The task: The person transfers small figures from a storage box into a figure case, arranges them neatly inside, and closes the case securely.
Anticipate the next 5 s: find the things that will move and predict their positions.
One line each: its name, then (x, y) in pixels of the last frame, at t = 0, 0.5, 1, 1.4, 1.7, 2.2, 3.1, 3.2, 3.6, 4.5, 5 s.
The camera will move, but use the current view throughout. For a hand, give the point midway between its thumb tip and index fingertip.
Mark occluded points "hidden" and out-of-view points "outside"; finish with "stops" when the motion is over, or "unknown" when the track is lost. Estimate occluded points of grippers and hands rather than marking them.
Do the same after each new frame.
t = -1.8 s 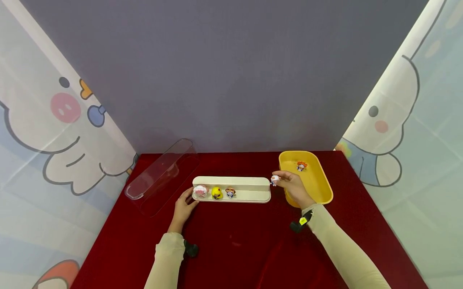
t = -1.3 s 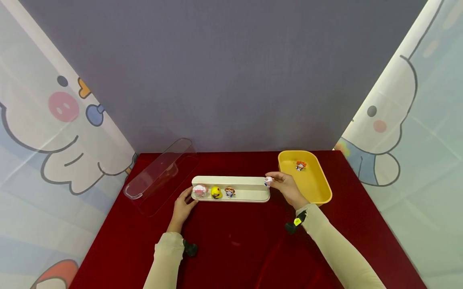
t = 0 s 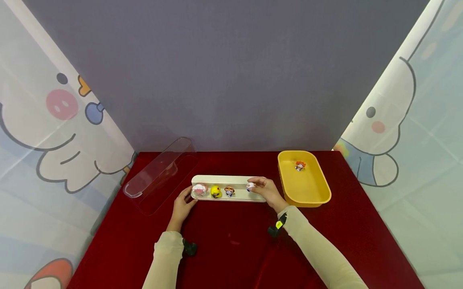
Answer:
small white and purple figure: (250, 187) (246, 189) (242, 191) stops
right hand: (249, 188) (244, 191) (239, 193) (238, 193) (238, 193) (238, 194) (242, 189) (243, 187) (252, 179) (287, 159) (298, 155)

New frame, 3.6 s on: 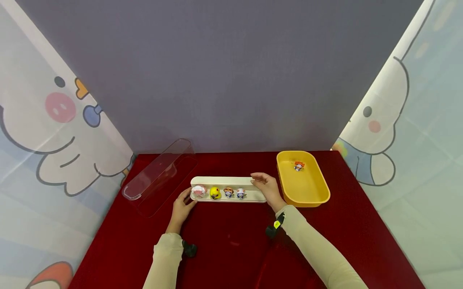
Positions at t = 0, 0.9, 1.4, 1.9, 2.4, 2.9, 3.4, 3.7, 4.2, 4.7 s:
right hand: (251, 180) (285, 160) (297, 155) (301, 154) (303, 155) (303, 157) (303, 160) (302, 162) (299, 165) (300, 166)

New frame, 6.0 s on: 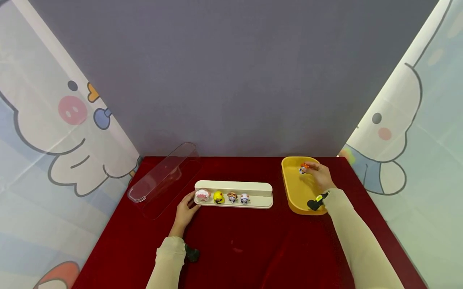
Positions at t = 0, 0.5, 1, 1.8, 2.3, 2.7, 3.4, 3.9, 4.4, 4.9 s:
small orange-haired figure: (304, 168) (302, 168) (298, 169) (292, 173) (286, 177) (282, 180) (274, 187) (268, 192) (263, 197) (260, 200)
right hand: (307, 167) (306, 168) (301, 168) (293, 173) (288, 178) (284, 181) (274, 188) (268, 193) (263, 199) (260, 202)

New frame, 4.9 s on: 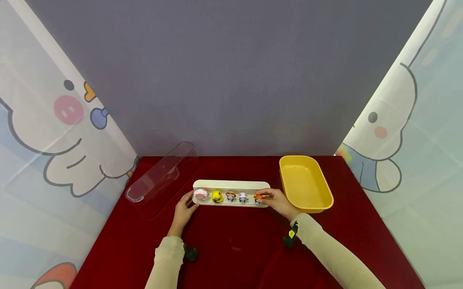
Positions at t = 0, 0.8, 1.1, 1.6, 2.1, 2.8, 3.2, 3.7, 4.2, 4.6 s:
right hand: (258, 201) (258, 201) (257, 201) (257, 200) (257, 200) (258, 198) (258, 198) (261, 195) (266, 193) (269, 192)

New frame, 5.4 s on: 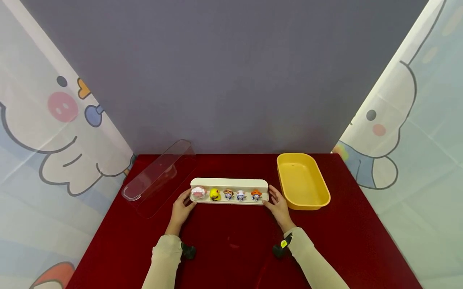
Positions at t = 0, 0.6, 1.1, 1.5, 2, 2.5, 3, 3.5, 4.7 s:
left hand: (190, 198) (189, 196) (183, 197) (180, 197) (174, 193) (155, 189) (126, 191) (116, 202) (131, 194)

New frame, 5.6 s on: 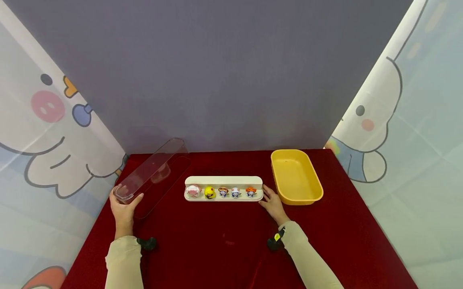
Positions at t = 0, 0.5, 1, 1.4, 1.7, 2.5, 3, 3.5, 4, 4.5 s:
clear plastic case cover: (152, 177) (151, 178) (150, 171) (158, 167) (165, 164) (189, 163) (199, 165) (209, 166) (219, 168) (219, 170)
left hand: (124, 193) (122, 192) (115, 186) (119, 180) (123, 177) (147, 168) (158, 165) (169, 162) (180, 162) (182, 164)

